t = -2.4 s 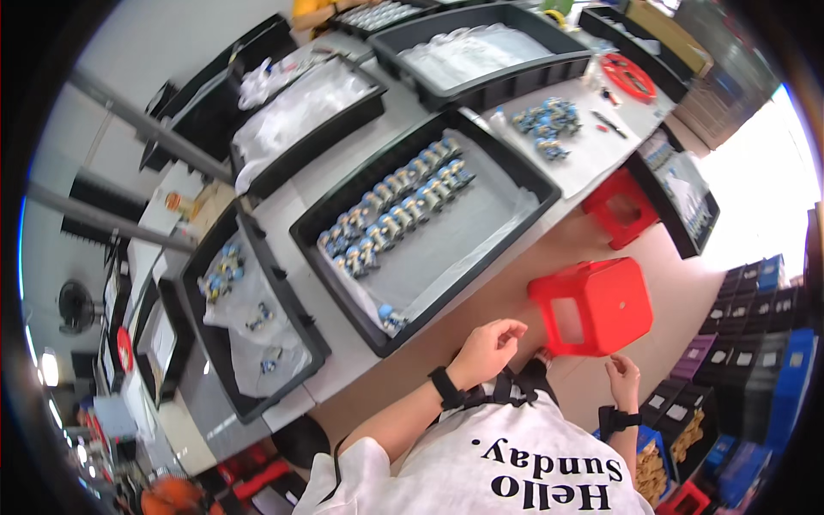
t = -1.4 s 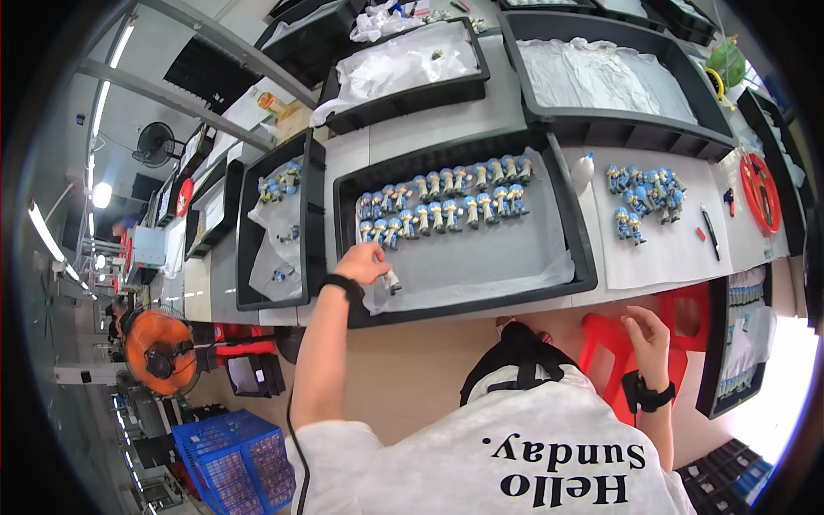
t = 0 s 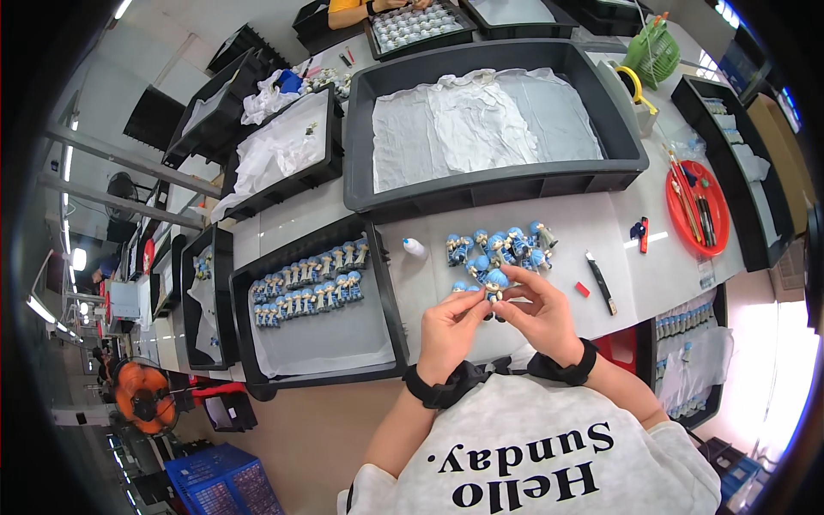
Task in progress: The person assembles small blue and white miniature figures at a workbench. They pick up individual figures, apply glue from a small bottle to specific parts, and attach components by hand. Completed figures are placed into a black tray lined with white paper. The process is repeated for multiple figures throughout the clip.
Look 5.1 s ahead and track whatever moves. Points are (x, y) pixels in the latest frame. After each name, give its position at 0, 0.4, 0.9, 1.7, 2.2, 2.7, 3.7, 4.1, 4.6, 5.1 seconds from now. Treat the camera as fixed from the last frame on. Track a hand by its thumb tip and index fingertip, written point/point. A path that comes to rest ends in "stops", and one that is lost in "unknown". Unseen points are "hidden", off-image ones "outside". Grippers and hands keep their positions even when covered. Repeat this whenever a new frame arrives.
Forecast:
blue and white miniature figure: (494, 288) (496, 295) (494, 300) (388, 311) (393, 302) (399, 298) stops
small white glue bottle with blue tip: (415, 248) (415, 248) (415, 248) (419, 247) (421, 247) (424, 287) (423, 291) stops
left hand: (488, 306)/(488, 290) (483, 308)/(489, 301) (483, 308)/(483, 300) (388, 318)/(388, 318) (393, 311)/(391, 310) (400, 313)/(397, 308) stops
right hand: (497, 309)/(503, 266) (493, 310)/(506, 277) (495, 312)/(505, 282) (419, 262)/(420, 235) (430, 260)/(419, 236) (456, 298)/(437, 277) (463, 297)/(442, 282) (465, 298)/(443, 283) (468, 299)/(444, 285) (474, 299)/(445, 286)

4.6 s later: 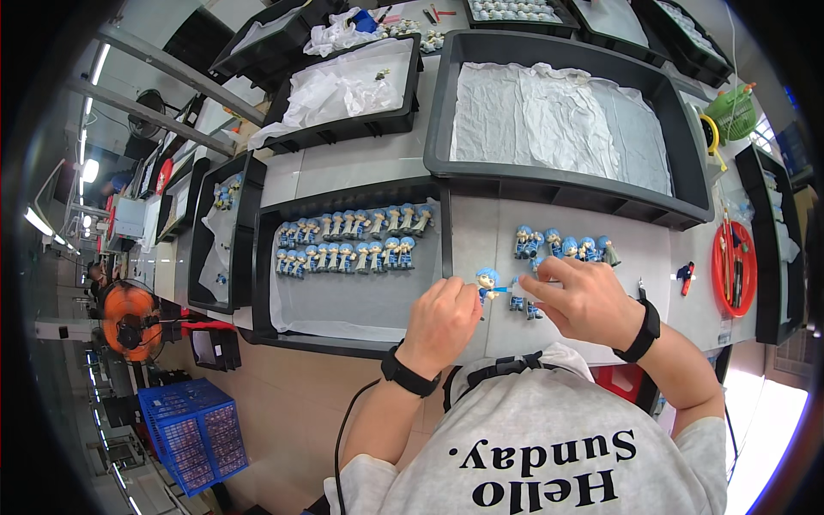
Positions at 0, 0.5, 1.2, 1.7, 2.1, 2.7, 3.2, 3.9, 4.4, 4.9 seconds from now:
blue and white miniature figure: (484, 287) (485, 287) (488, 287) (494, 283) (529, 282) (543, 281) (551, 283) (553, 289) (556, 293) (564, 291)
small white glue bottle with blue tip: (520, 290) (521, 292) (521, 293) (593, 268) (662, 254) stops
right hand: (549, 302)/(532, 283) (556, 304)/(534, 284) (556, 309)/(535, 287) (588, 287)/(589, 251) (658, 262)/(666, 247) (661, 273)/(675, 260) (556, 304)/(569, 291) (561, 306)/(573, 292) (563, 311)/(565, 301) (566, 314)/(572, 307)

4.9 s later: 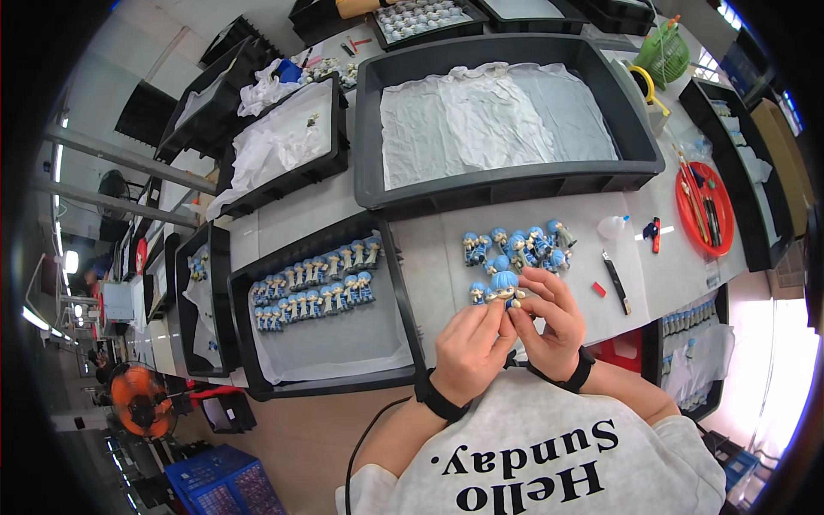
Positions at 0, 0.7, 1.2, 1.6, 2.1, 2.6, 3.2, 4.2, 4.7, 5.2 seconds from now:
blue and white miniature figure: (506, 290) (509, 289) (508, 289) (509, 290) (494, 296) (493, 298) (491, 299) (489, 299) (481, 295) (456, 297)
right hand: (515, 312)/(518, 304) (517, 309)/(520, 302) (517, 309)/(520, 303) (518, 308)/(522, 302) (509, 308)/(508, 303) (506, 311)/(504, 304) (505, 310)/(506, 302) (503, 309)/(505, 302) (497, 314)/(499, 301) (545, 332)/(539, 323)

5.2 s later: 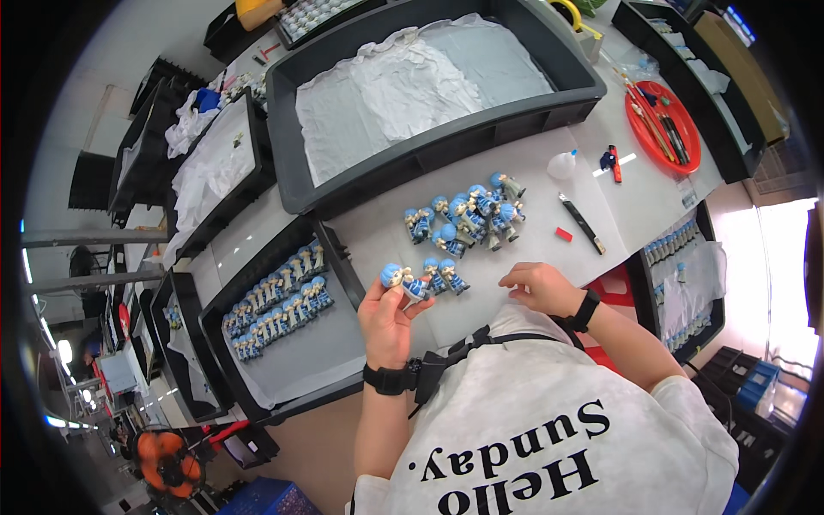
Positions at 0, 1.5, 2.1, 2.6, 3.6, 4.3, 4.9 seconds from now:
blue and white miniature figure: (404, 282) (419, 255) (420, 254) (407, 257) (427, 267) (414, 284) (441, 261)
small dark blue cloth: (606, 160) (450, 258) (444, 254) (454, 270) (600, 185) stops
left hand: (399, 286)/(402, 268) (419, 266)/(414, 246) (428, 266)/(411, 248) (413, 263)/(406, 244) (421, 265)/(424, 236) (427, 279)/(412, 265) (403, 265)/(399, 246)
right hand: (516, 293)/(507, 284) (465, 252)/(453, 242) (448, 263)/(443, 251) (460, 275)/(457, 267) (606, 189)/(610, 174) (523, 253)/(518, 230) (501, 306)/(488, 284)

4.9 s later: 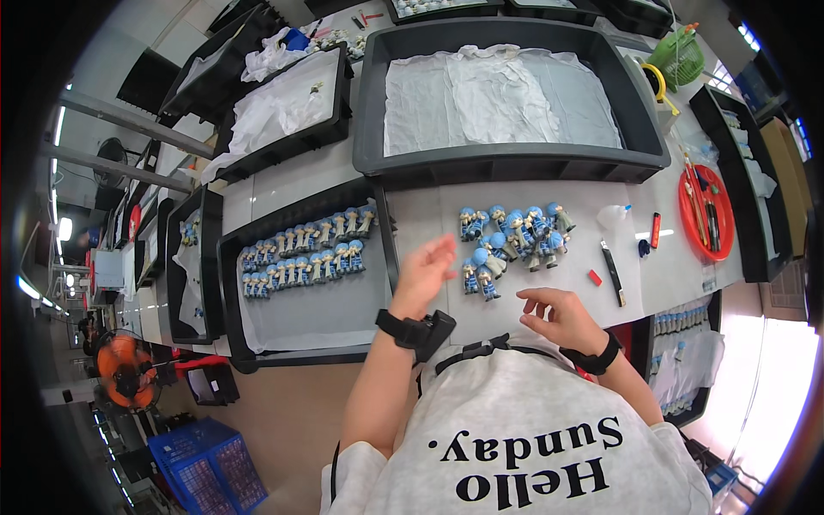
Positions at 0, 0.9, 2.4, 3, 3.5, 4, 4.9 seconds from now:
bunch of blue and white figures: (336, 261) (336, 261) (336, 261) (336, 261) (336, 261) (339, 255) (494, 227)
left hand: (451, 255)/(450, 236) (55, 191)/(58, 177) (321, 278)/(325, 276) (324, 282)/(327, 275) (342, 270)/(340, 268) (380, 262)/(322, 241) (516, 246)/(467, 215)
right hand: (526, 321)/(521, 298) outside (455, 286)/(443, 280) (453, 286)/(444, 279) (454, 284)/(446, 278) (476, 276)/(467, 268) (548, 252)/(545, 233)

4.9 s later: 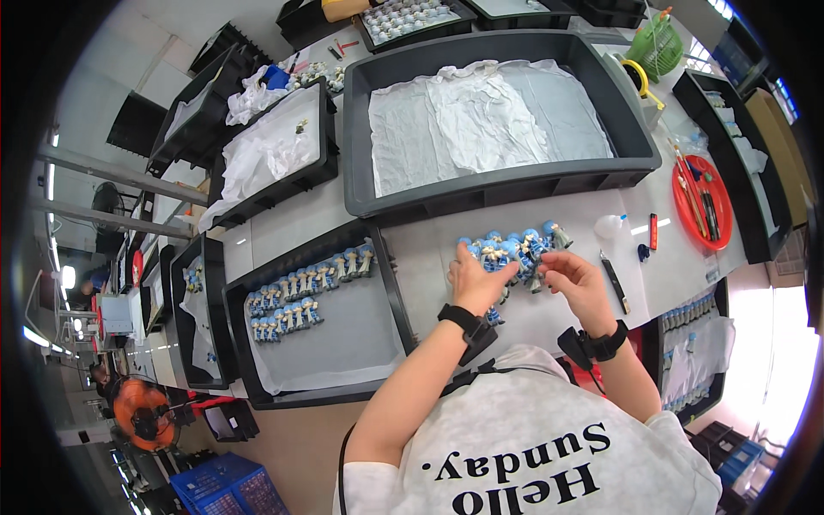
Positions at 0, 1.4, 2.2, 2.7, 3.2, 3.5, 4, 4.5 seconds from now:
small white glue bottle with blue tip: (609, 227) (609, 227) (609, 227) (613, 228) (642, 207) stops
bunch of blue and white figures: (297, 315) (309, 307) (378, 262) (502, 232) (504, 236) (513, 236) (490, 235) (490, 235)
left hand: (515, 271)/(464, 244) (332, 313)/(293, 302) (396, 281)/(363, 242) (511, 250)/(484, 206) (520, 248)/(493, 215) (525, 246)/(508, 217) (354, 266)/(321, 256) (378, 270)/(337, 254)
right hand: (547, 275)/(542, 255) (527, 275)/(524, 238) (571, 257)/(583, 229) (606, 240)/(620, 212) (632, 216)/(637, 206) (642, 211)/(648, 201) (659, 220)/(672, 206) (656, 256)/(664, 242)

